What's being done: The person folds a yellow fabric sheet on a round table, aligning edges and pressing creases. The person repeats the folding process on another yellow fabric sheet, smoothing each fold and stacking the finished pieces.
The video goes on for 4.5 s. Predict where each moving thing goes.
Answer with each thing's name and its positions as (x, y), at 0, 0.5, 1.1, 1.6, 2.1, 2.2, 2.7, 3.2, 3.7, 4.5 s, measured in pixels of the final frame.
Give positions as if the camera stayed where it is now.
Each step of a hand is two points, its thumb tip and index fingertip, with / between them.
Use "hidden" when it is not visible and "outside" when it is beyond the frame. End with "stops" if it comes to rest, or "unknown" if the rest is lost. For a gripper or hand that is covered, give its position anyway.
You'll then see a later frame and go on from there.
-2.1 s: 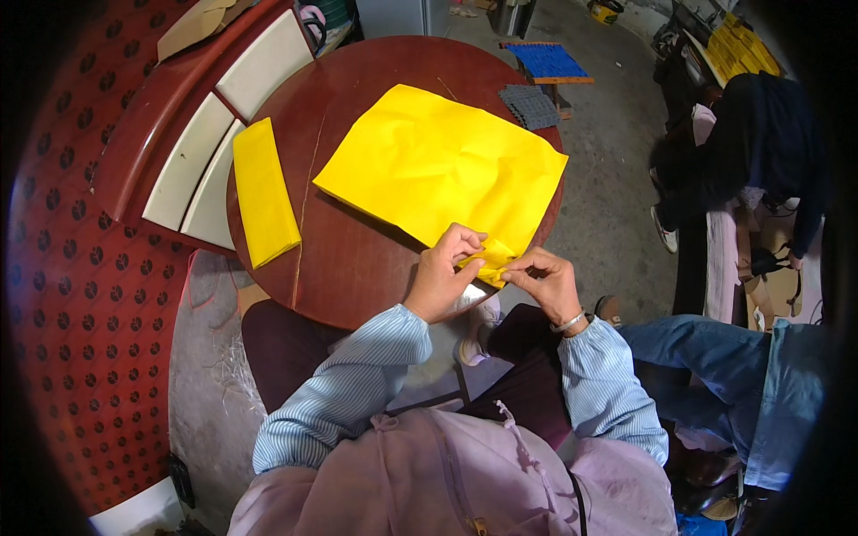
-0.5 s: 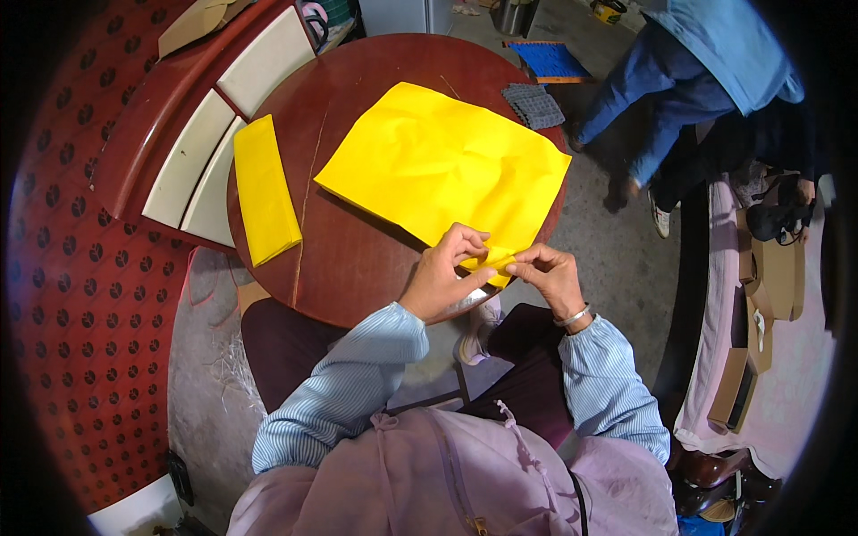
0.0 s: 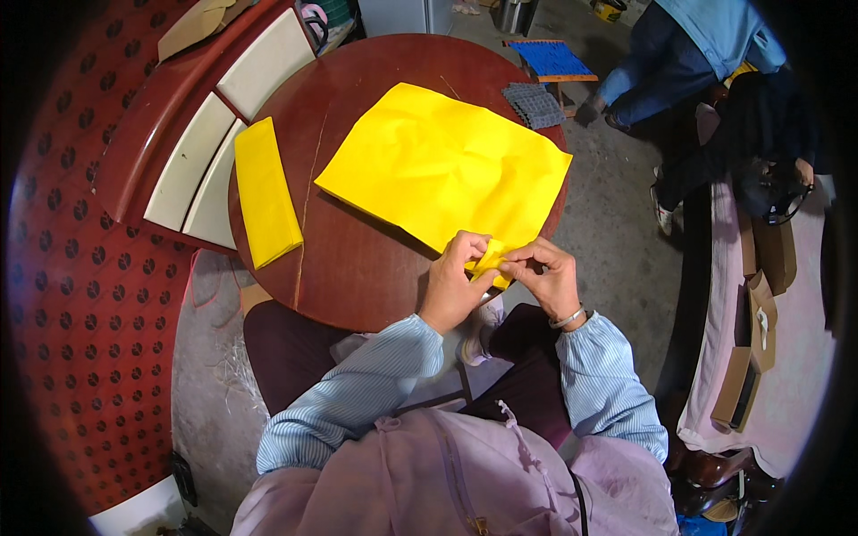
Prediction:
left hand: (495, 272)/(480, 249) (485, 261)/(475, 242) (482, 261)/(472, 242) (481, 248)/(473, 233) (482, 253)/(475, 237) (483, 254)/(478, 238) (482, 267)/(482, 239) (484, 257)/(478, 241) (479, 267)/(482, 242) (480, 271)/(485, 243)
right hand: (504, 268)/(509, 257) (562, 152)/(560, 140) (537, 115)/(540, 102) (519, 286)/(517, 270) (510, 276)/(513, 265) (510, 273)/(515, 263) (507, 268)/(512, 262) (516, 284)/(513, 270) (506, 276)/(511, 265) (507, 274)/(511, 265)

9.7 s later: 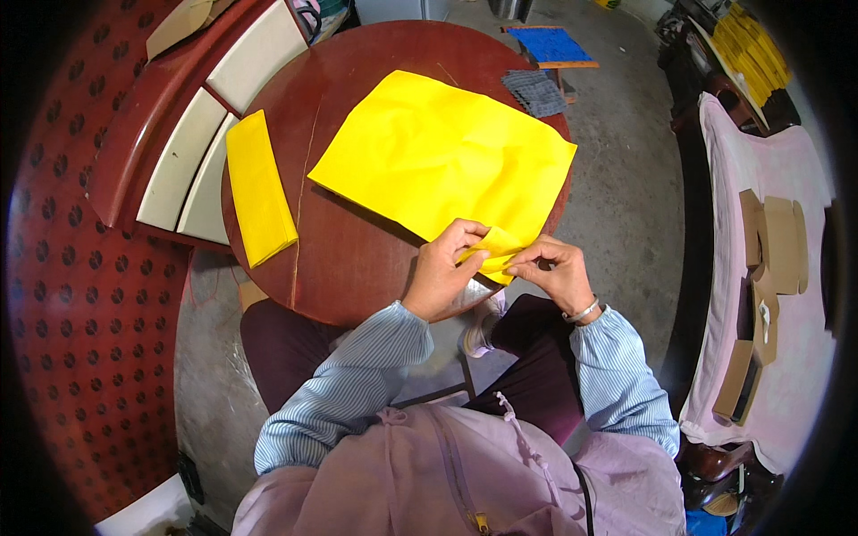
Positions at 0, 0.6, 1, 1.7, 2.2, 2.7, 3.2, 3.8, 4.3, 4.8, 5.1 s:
large yellow fabric sheet: (445, 163) (446, 164) (446, 160) (450, 169) (456, 177) (453, 185) (448, 182) (445, 184) (445, 184) stops
left hand: (485, 254)/(483, 235) (487, 274)/(487, 234) (466, 252)/(472, 222) (360, 196)/(339, 173) (454, 214)/(469, 207) (349, 167)/(372, 182) (354, 197)/(337, 178) (356, 199)/(329, 175) (361, 203)/(330, 177) (358, 203)/(332, 174) (373, 196)/(405, 185)
right hand: (511, 272)/(514, 263) (507, 265)/(516, 247) (508, 270)/(505, 248) (545, 250)/(531, 222) (561, 237)/(541, 219) (559, 204)/(550, 195) (553, 191)/(553, 191) (551, 194)/(561, 198) (552, 189)/(561, 195) (550, 185)/(558, 183) (546, 184)/(556, 181)

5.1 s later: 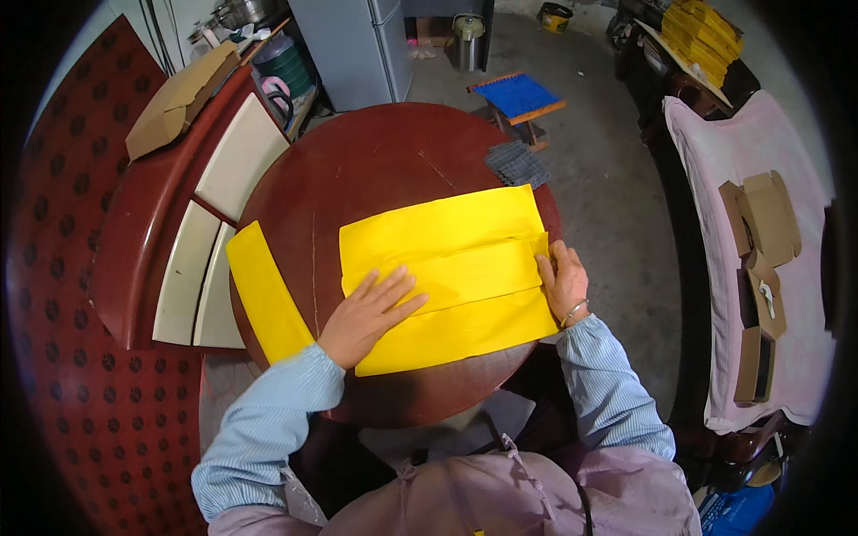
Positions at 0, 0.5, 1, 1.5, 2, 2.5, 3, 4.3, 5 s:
large yellow fabric sheet: (449, 275) (442, 260) (451, 250) (437, 262) (444, 274) (446, 270) (446, 268) (443, 262) (442, 258)
left hand: (384, 306)/(412, 291) (407, 264)/(387, 240) (400, 261)/(380, 238) (371, 293)/(352, 261) (374, 317)/(350, 292) (351, 287)/(359, 287) (366, 267)/(352, 260) (369, 271)/(367, 258) (360, 275)/(359, 261)
right hand: (539, 258)/(547, 252) (513, 244)/(523, 232) (405, 276)/(403, 248) (454, 283)/(465, 240) (481, 283)/(489, 241) (483, 280)/(489, 239) (501, 274)/(494, 239) (523, 267)/(512, 231) (533, 234)/(536, 197)

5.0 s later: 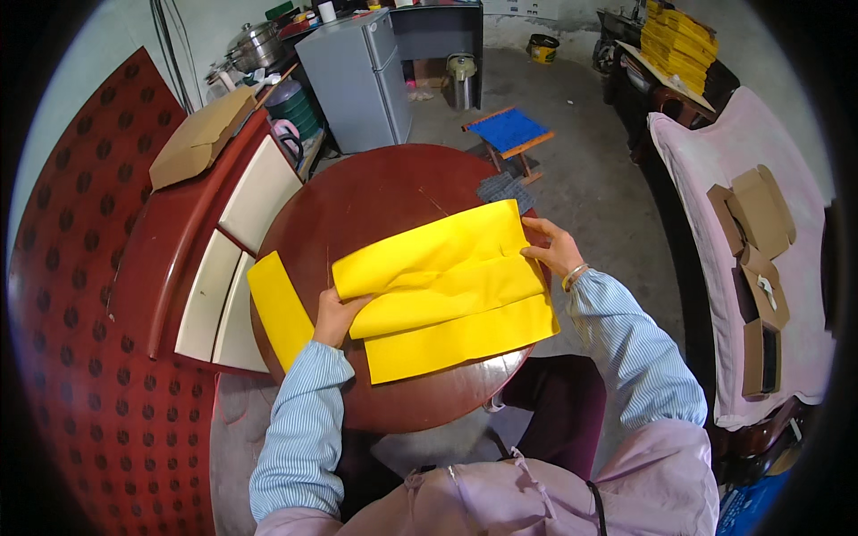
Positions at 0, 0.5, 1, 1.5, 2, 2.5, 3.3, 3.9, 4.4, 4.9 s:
large yellow fabric sheet: (442, 279) (445, 276) (447, 283) (446, 285) (451, 292) stops
left hand: (370, 296)/(370, 284) (370, 294)/(368, 281) (375, 295)/(373, 283) (368, 289)/(368, 282) (360, 295)/(366, 300) (352, 303)/(362, 310) (354, 299)/(359, 306) (465, 309)/(458, 274) (448, 311)/(419, 276) (417, 315)/(417, 294)
right hand: (522, 253)/(523, 221) (515, 247)/(514, 238) (514, 246)/(517, 245) (516, 252)/(515, 247) (527, 254)/(521, 252) (531, 248)/(525, 251) (530, 253)/(524, 254) (539, 247)/(532, 243) (488, 295)/(500, 257) (486, 304)/(478, 290)

